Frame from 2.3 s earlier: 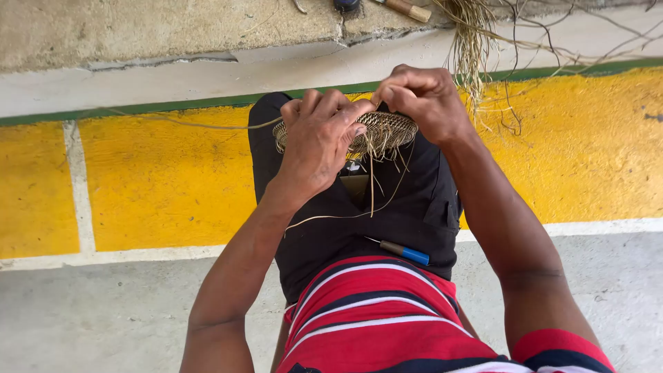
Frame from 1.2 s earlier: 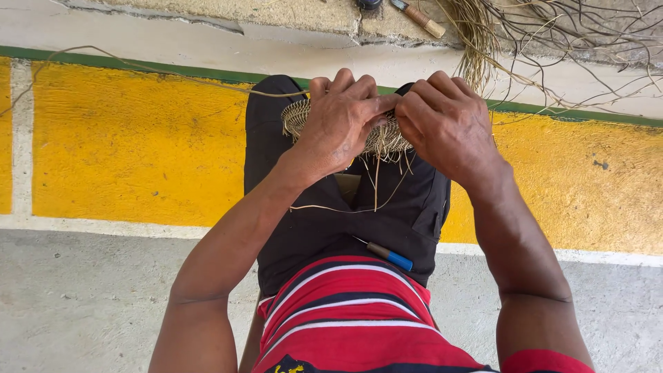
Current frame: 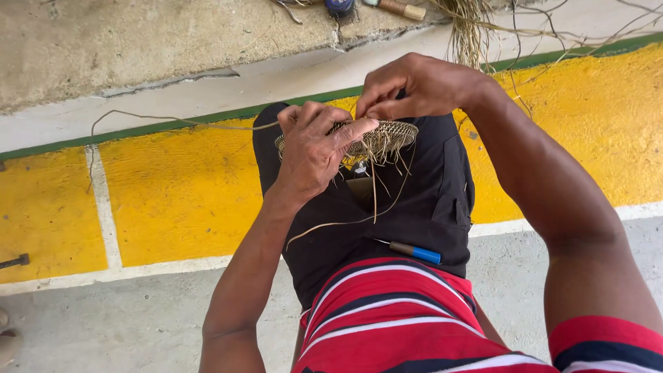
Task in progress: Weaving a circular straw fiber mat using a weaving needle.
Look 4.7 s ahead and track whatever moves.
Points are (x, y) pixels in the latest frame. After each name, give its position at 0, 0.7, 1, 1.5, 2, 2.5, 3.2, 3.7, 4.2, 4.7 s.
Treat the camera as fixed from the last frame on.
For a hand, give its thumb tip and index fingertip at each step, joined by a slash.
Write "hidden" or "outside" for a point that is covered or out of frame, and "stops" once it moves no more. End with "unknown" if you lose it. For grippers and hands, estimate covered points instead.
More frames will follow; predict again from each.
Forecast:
round woven straw mat: (350, 141) (342, 137) (339, 138) (336, 138) (331, 140) (336, 158) (339, 163) (333, 157) (335, 151) (338, 139)
left hand: (356, 139)/(374, 122) (348, 130)/(371, 113) (350, 129)/(370, 112) (353, 129)/(371, 109) (359, 132)/(352, 109) (356, 162)/(350, 142) (357, 157)/(350, 133) (353, 153)/(347, 132) (347, 141)/(360, 106) (326, 117)/(338, 102)
right hand: (373, 119)/(360, 114) (370, 138)/(378, 101) (368, 121)/(374, 102) (367, 122)/(372, 101) (365, 122)/(374, 116) (363, 144)/(355, 136) (372, 132)/(371, 135) (361, 123)/(372, 127) (366, 127)/(357, 115) (359, 113)/(352, 102)

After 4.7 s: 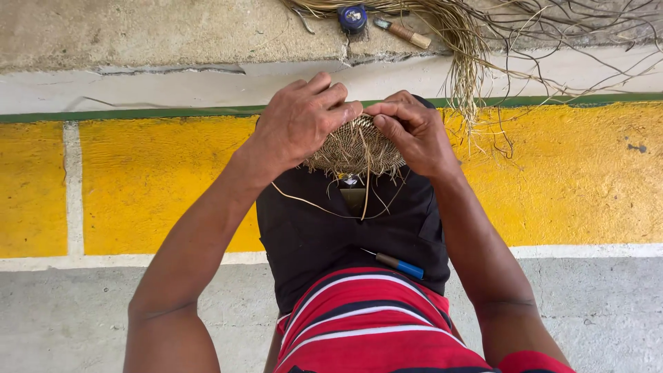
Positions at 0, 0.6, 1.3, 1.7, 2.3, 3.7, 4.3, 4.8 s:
round woven straw mat: (352, 143) (350, 146) (349, 150) (352, 155) (355, 173) (359, 147) stops
wooden-handled knife: (404, 34) (404, 34) (404, 34) (404, 34) hidden (459, 140) (405, 199) (406, 189)
thin straw weaving strand: (326, 210) (326, 210) (326, 210) (326, 210) (326, 210) (329, 137) (214, 102) (235, 122)
left hand: (343, 120)/(357, 108) (349, 115)/(350, 106) (374, 125)/(375, 112) (374, 157)/(371, 131) (349, 118)/(344, 115) (364, 104)/(367, 114) (246, 82)/(252, 104) (311, 136)/(295, 116)
right hand: (375, 121)/(369, 110) (377, 119)/(370, 110) (378, 119)/(374, 114) (405, 47)/(398, 51) unknown

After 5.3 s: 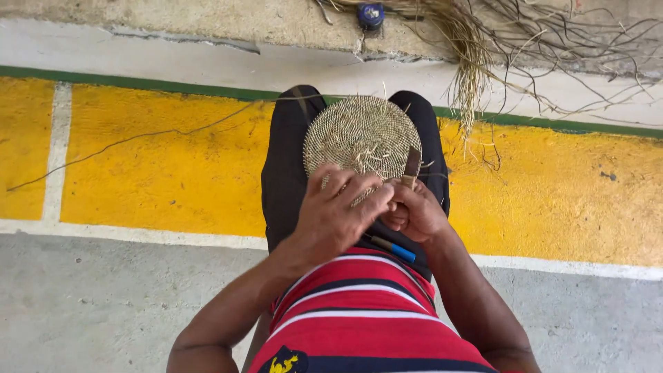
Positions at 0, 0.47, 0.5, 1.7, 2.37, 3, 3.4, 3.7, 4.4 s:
wooden-handled knife: (409, 178) (422, 177) (424, 180) (397, 188) (398, 193) (401, 194) (420, 182) (403, 195) (407, 191)
thin straw weaving strand: (276, 146) (288, 170) (296, 175) (378, 193) (380, 201) stops
left hand: (380, 205)/(377, 188) (371, 182)/(372, 177) (370, 180)/(371, 178) (378, 197)/(376, 201) (380, 206)/(379, 212) stops
right hand: (393, 183)/(399, 203) (438, 165)/(403, 175) (438, 166)/(404, 173) (395, 193)/(388, 181) (394, 201)/(393, 185) (397, 203)/(398, 187) (416, 187)/(418, 175) (403, 202)/(398, 187) (401, 200)/(401, 186)

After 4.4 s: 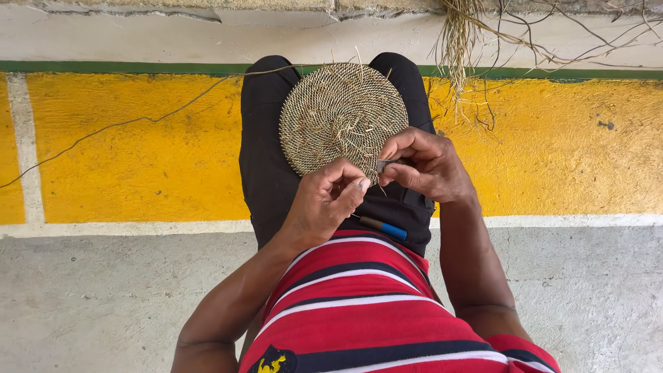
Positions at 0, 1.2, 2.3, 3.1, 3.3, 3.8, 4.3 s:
round woven straw mat: (344, 124) (344, 124) (344, 124) (344, 124) (344, 133) (336, 131) (346, 148)
wooden-handled knife: (394, 164) (388, 158) hidden outside stops
thin straw weaving strand: (369, 178) (363, 168) (316, 158) (500, 210) (552, 225) (492, 182) (496, 214)
left hand: (368, 184)/(365, 190) (359, 171)/(351, 168) (311, 161)/(315, 155) (304, 34)/(300, 35) (329, 59)/(319, 69) (321, 79)/(320, 76) (365, 110)/(365, 97)
right hand: (389, 171)/(388, 155) (377, 158)/(371, 149) unknown

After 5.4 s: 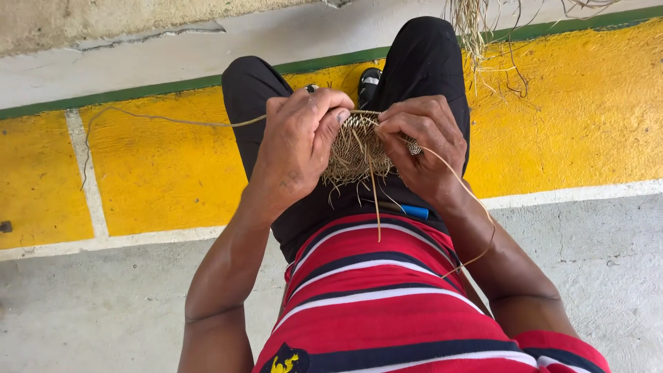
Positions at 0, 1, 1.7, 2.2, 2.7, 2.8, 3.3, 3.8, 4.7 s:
round woven straw mat: (350, 146) (354, 120) (361, 136) (364, 149) (365, 146) (365, 146) (344, 130) (346, 136) (348, 157)
blue-handled weaving needle: (401, 208) (400, 202) (411, 159) (403, 182) (405, 181) (407, 176) (400, 206) stops
thin straw weaving strand: (480, 204) (451, 256) (535, 233) (526, 209) (488, 150) (499, 150) (503, 260) (466, 221) (434, 198)
left hand: (347, 111)/(350, 105) (344, 98)/(328, 83) (366, 132)/(361, 109) (369, 162)/(368, 136) (370, 159)/(370, 134) (368, 152)/(366, 129) (361, 107)/(366, 93) (364, 130)/(362, 102) (372, 159)/(361, 142)
right hand: (376, 127)/(386, 124) (404, 210)/(398, 203) (401, 171)/(405, 160) (405, 190)/(405, 184) (414, 172)/(412, 169) (416, 179)/(413, 173) (407, 205)/(405, 197) (385, 130)/(393, 126) (392, 162)/(384, 147)

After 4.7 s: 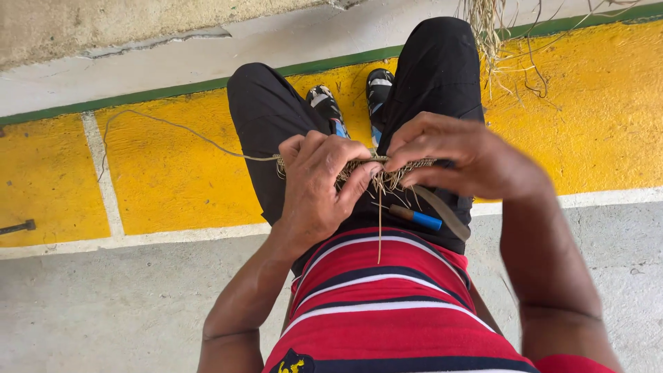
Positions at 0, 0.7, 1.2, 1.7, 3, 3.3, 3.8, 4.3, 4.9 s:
round woven straw mat: (355, 171) (361, 167) (363, 168) (351, 171) (337, 162) (340, 163) (344, 166) (343, 171) (341, 150)
blue-handled weaving needle: (412, 216) (412, 216) (412, 216) (412, 216) (412, 216) (412, 216) (412, 216) (412, 216) (420, 229)
thin straw weaving strand: (445, 213) (398, 106) (404, 88) (409, 70) (488, 115) (488, 122) (494, 126) (487, 127) (356, 71)
left hand: (379, 174)/(369, 157) (380, 179)/(381, 155) (378, 180)/(381, 156) (376, 169)/(374, 147) (376, 165)/(375, 129) (381, 166)/(379, 130) (381, 171)/(382, 138) (379, 175)/(378, 145) (370, 145)/(350, 116)
right hand: (401, 176)/(393, 161) outside/(429, 26) unknown

